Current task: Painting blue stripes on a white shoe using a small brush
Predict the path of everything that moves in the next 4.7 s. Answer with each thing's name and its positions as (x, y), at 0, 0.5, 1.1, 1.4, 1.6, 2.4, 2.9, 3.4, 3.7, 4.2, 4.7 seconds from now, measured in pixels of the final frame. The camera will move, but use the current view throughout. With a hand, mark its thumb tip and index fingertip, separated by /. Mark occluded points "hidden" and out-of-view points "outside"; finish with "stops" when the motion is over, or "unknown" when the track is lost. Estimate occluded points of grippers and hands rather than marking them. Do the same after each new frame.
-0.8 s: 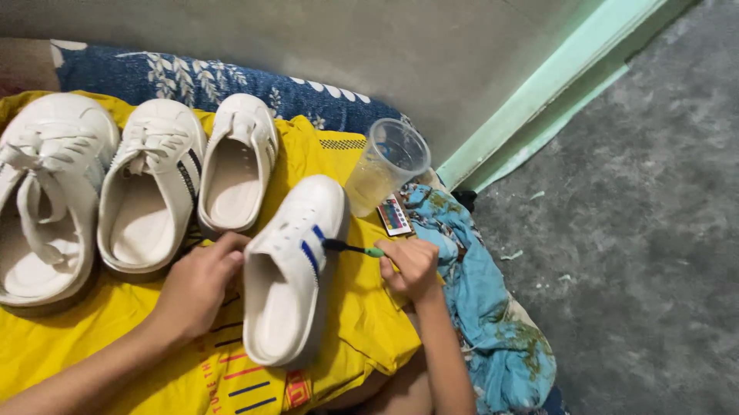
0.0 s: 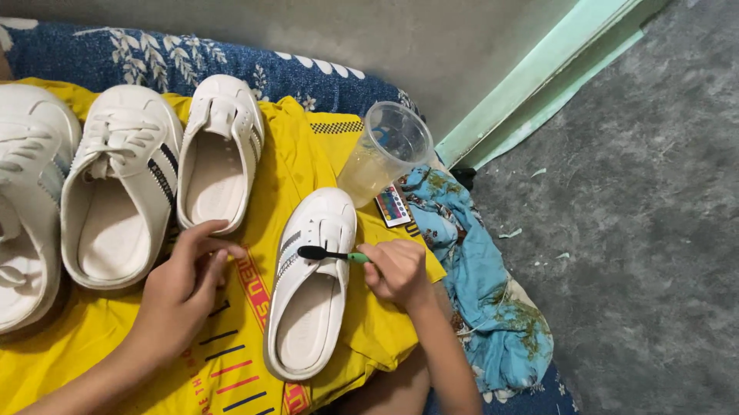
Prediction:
white shoe with blue stripes: (311, 282) (311, 282) (311, 282) (311, 282) (311, 282) (269, 272) (273, 277) (259, 271) stops
green and black toothbrush: (350, 256) (351, 257) (353, 252) (356, 251) (355, 252) (363, 241) (344, 281) (357, 244) (351, 256) (358, 238) (345, 254)
left hand: (227, 258)/(226, 229) (263, 333)/(282, 306) (263, 328)/(277, 302) (247, 305)/(269, 317) (238, 317)/(263, 309) (227, 292)/(219, 292) (228, 297)/(215, 305) (217, 306)/(204, 312) (227, 309)/(212, 303) (215, 313)/(208, 305) (221, 307)/(213, 304)
right hand: (365, 263)/(360, 251) (369, 263)/(365, 251) (372, 258)/(371, 250) (374, 258)/(372, 250) (375, 256)/(373, 248) (378, 251)/(373, 246) (365, 270)/(369, 276) (377, 252)/(373, 261) (377, 256)/(374, 266) (376, 250)/(373, 252) (370, 259)/(373, 249)

